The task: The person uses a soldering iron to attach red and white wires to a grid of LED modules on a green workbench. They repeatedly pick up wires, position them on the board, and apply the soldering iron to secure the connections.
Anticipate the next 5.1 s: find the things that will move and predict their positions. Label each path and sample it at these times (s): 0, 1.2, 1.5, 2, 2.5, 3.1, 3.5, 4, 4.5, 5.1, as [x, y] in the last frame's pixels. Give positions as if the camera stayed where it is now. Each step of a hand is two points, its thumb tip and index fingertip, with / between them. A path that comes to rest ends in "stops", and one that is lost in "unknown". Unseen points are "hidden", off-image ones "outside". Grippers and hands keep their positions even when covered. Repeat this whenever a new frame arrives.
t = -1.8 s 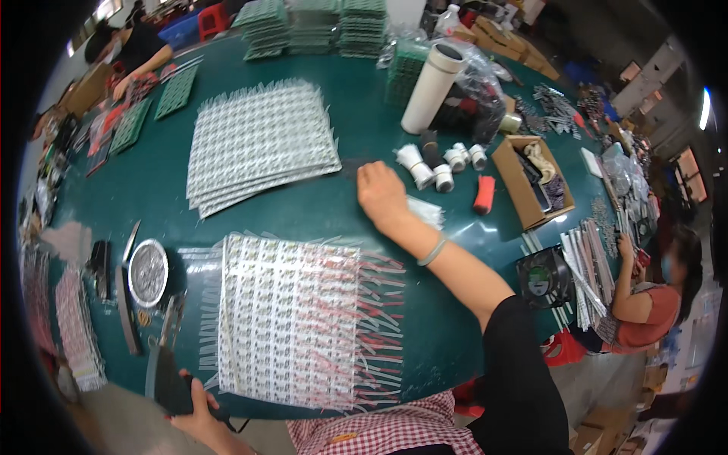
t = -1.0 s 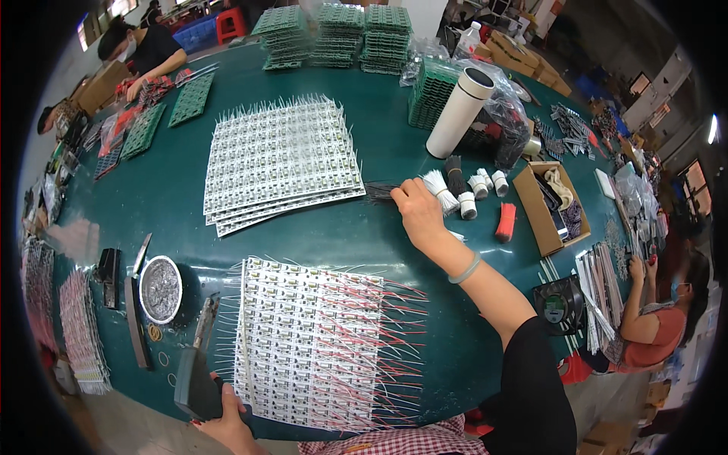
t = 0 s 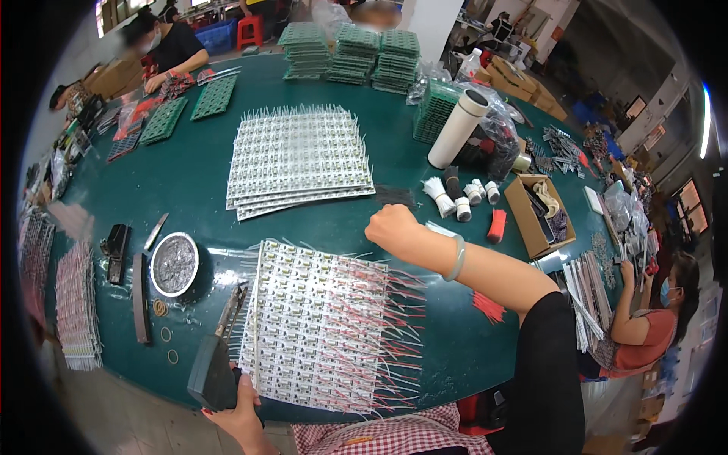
dark green soldering gun: [214, 358] [257, 320] [280, 320] [300, 315] [308, 314] [296, 322] [296, 328] [301, 330] [301, 330] [292, 341]
small bunch of black wires: hidden [350, 249] [338, 264] [340, 262] [339, 263] [341, 263] [338, 274] [337, 275] [338, 274] [338, 284]
left hand: [243, 375]/[223, 364] [290, 343]/[261, 319] [305, 345]/[283, 324] [313, 333]/[302, 328] [315, 332]/[307, 328] [312, 340]/[299, 330] [310, 345]/[297, 336] [312, 349]/[304, 340] [313, 348]/[304, 341] [311, 362]/[281, 344]
right hand: [392, 237]/[387, 240] [371, 255]/[354, 244] [356, 276]/[342, 262] [354, 278]/[342, 262] [354, 278]/[343, 262] [356, 277]/[345, 263] [355, 289]/[342, 272] [355, 289]/[341, 273] [354, 289]/[341, 273] [355, 298]/[344, 279]

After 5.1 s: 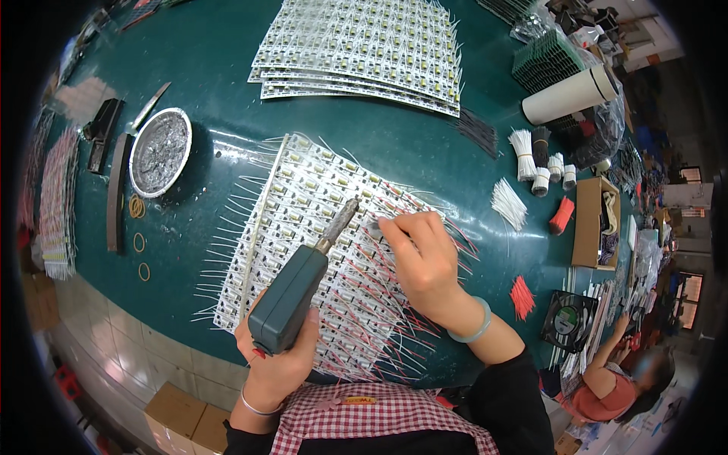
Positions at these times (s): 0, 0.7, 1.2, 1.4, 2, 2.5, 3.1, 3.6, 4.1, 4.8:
dark green soldering gun: [297, 284] [308, 288] [310, 288] [297, 296] [307, 288] [305, 289] [290, 294] [295, 304] [303, 304] [284, 312]
small bunch of black wires: [379, 222] [372, 222] [372, 222] [371, 222] [373, 216] [372, 215] [385, 223] [367, 235] [366, 235] [372, 239]
left hand: [314, 316]/[282, 290] [314, 316]/[306, 304] [315, 316]/[308, 307] [310, 319]/[303, 310] [315, 315]/[307, 302] [314, 315]/[306, 302] [305, 320]/[291, 305] [308, 331]/[298, 316] [308, 329]/[302, 322] [300, 337]/[289, 322]
right hand: [394, 247]/[389, 220] [387, 246]/[377, 223] [386, 245]/[378, 222] [386, 246]/[377, 223] [391, 239]/[379, 218] [393, 238]/[379, 219] [400, 248]/[392, 224] [384, 257]/[371, 237] [383, 255]/[371, 235] [388, 262]/[379, 242]

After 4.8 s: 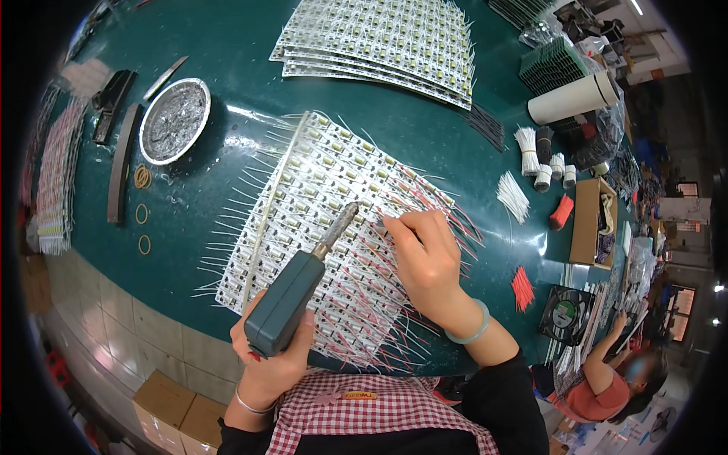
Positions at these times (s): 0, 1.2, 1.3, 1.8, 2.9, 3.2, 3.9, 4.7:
dark green soldering gun: [292, 289] [304, 297] [303, 297] [295, 302] [256, 295] [127, 243] [251, 303] [291, 312]
small bunch of black wires: [384, 218] [370, 230] [370, 231] [372, 231] [371, 228] [371, 227] [370, 246] [366, 244]
left hand: [307, 316]/[297, 299] [308, 326]/[301, 313] [309, 324]/[301, 313] [306, 327]/[299, 313] [270, 319]/[251, 304] [165, 270]/[142, 248] [275, 331]/[256, 305] [303, 337]/[296, 324]
right hand: [398, 243]/[392, 221] [386, 252]/[375, 231] [387, 251]/[375, 230] [384, 251]/[375, 229] [386, 250]/[375, 229] [386, 251]/[376, 228] [384, 262]/[375, 249] [380, 260]/[370, 246]

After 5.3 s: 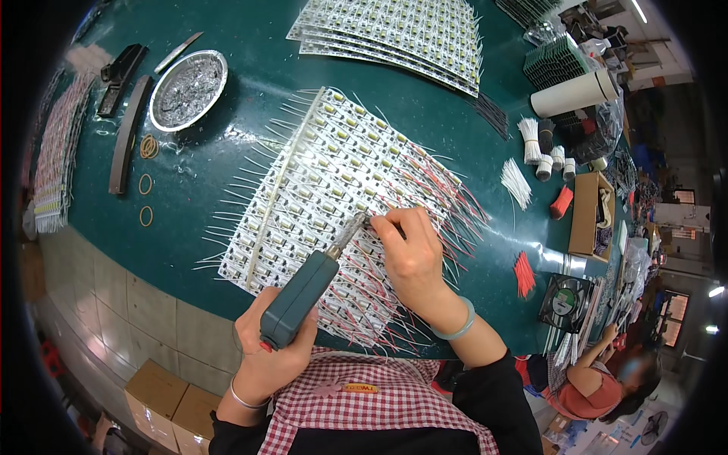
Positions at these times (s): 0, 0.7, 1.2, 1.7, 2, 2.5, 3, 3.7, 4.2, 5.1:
dark green soldering gun: [306, 286] [283, 296] [291, 301] [296, 300] [296, 302] [281, 309] [286, 314] [280, 321] [290, 316] [274, 321]
small bunch of black wires: [373, 217] [374, 230] [365, 234] [364, 234] [364, 234] [367, 238] [358, 248] [357, 247] [356, 246] [353, 261]
left hand: [310, 311]/[303, 305] [298, 320]/[290, 304] [300, 325]/[293, 313] [302, 324]/[294, 316] [301, 325]/[294, 320] [293, 333]/[286, 321] [294, 338]/[286, 329] [290, 344]/[283, 332] [295, 334]/[289, 329] [287, 345]/[280, 333]
right hand: [387, 238]/[378, 219] [388, 248]/[381, 230] [378, 253]/[371, 236] [380, 253]/[369, 235] [380, 253]/[369, 235] [383, 255]/[375, 239] [375, 265]/[363, 251] [372, 265]/[362, 248] [371, 263]/[362, 247] [366, 274]/[358, 262]

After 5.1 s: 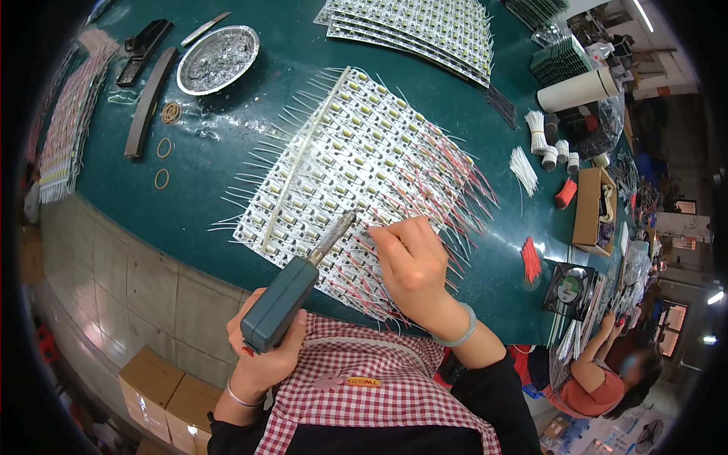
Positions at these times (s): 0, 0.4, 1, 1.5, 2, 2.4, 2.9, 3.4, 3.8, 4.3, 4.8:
dark green soldering gun: [287, 290] [291, 296] [292, 298] [285, 301] [286, 307] [289, 308] [283, 310] [277, 311] [275, 318] [279, 322] [276, 324]
small bunch of black wires: [371, 230] [365, 232] [365, 232] [367, 232] [359, 244] [358, 243] [356, 245] [361, 249] [351, 258] stops
left hand: [298, 316]/[292, 302] [299, 320]/[292, 310] [300, 320]/[294, 312] [294, 327]/[288, 311] [293, 330]/[287, 318] [293, 331]/[288, 320] [291, 334]/[286, 324] [286, 334]/[280, 323] [283, 339]/[277, 328] [285, 341]/[279, 331] [283, 343]/[277, 335]
right hand: [383, 244]/[377, 231] [379, 248]/[371, 234] [380, 249]/[371, 231] [379, 249]/[373, 232] [370, 256]/[365, 243] [371, 260]/[364, 242] [369, 263]/[363, 243] [375, 270]/[367, 249] [363, 274]/[355, 262] [360, 272]/[353, 261] [359, 266]/[352, 259]

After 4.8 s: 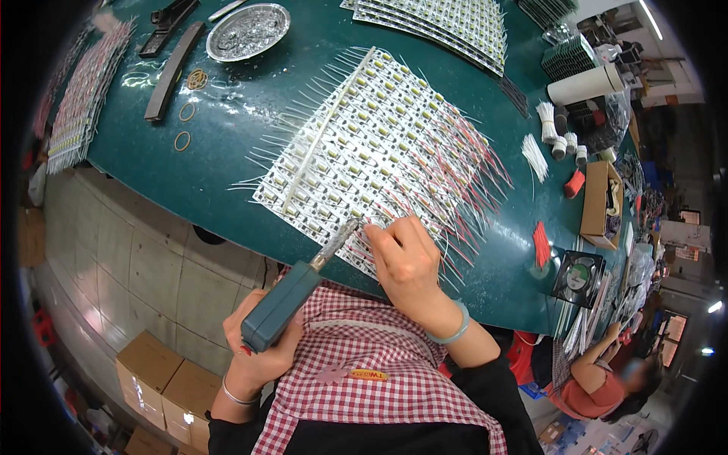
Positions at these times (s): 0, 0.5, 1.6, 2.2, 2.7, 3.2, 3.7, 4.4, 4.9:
dark green soldering gun: [288, 293] [280, 299] [276, 307] [270, 312] [273, 317] [278, 313] [266, 314] [142, 226] [119, 132]
small bunch of black wires: [366, 227] [368, 233] [360, 241] [357, 250] [348, 253] [348, 252] [347, 252] hidden hidden
left hand: [294, 315]/[288, 305] [290, 321]/[283, 308] [285, 326]/[280, 316] [281, 332]/[273, 319] [281, 336]/[274, 324] [285, 336]/[276, 320] [275, 332]/[269, 324] [171, 247]/[156, 225] [131, 138]/[138, 134]
right hand: [375, 238]/[369, 228] [377, 241]/[372, 233] [367, 250]/[363, 243] [366, 258]/[362, 250] [355, 260]/[351, 257] [355, 259]/[351, 256] [353, 258]/[350, 255] [491, 178]/[496, 176] [487, 99]/[487, 97]

